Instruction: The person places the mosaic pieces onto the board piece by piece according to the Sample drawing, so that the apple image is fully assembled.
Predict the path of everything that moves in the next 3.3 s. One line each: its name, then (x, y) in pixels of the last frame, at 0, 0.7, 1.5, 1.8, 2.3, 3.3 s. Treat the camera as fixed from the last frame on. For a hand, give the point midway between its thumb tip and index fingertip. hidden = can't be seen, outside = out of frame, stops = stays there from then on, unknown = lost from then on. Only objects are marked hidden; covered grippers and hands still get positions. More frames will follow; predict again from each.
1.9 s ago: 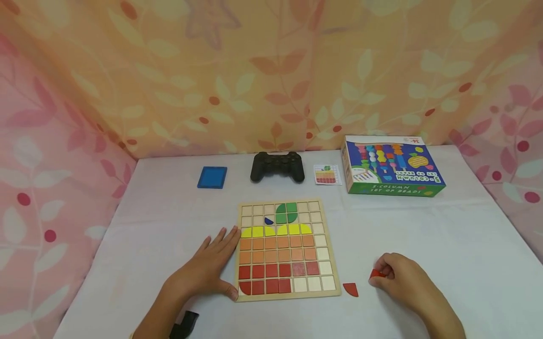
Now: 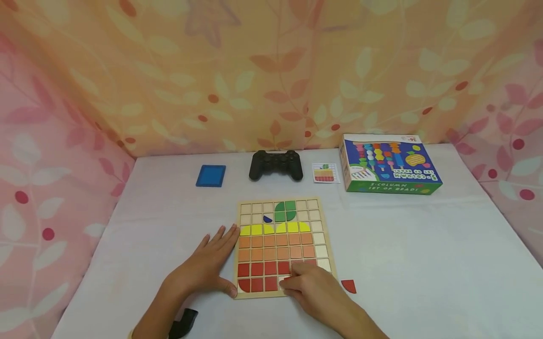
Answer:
red quarter-circle mosaic tile: (349, 285) (349, 285) (351, 291) (353, 290) (313, 282) (312, 281)
right hand: (282, 293) (287, 289) (347, 294) (347, 298) (312, 287) unknown

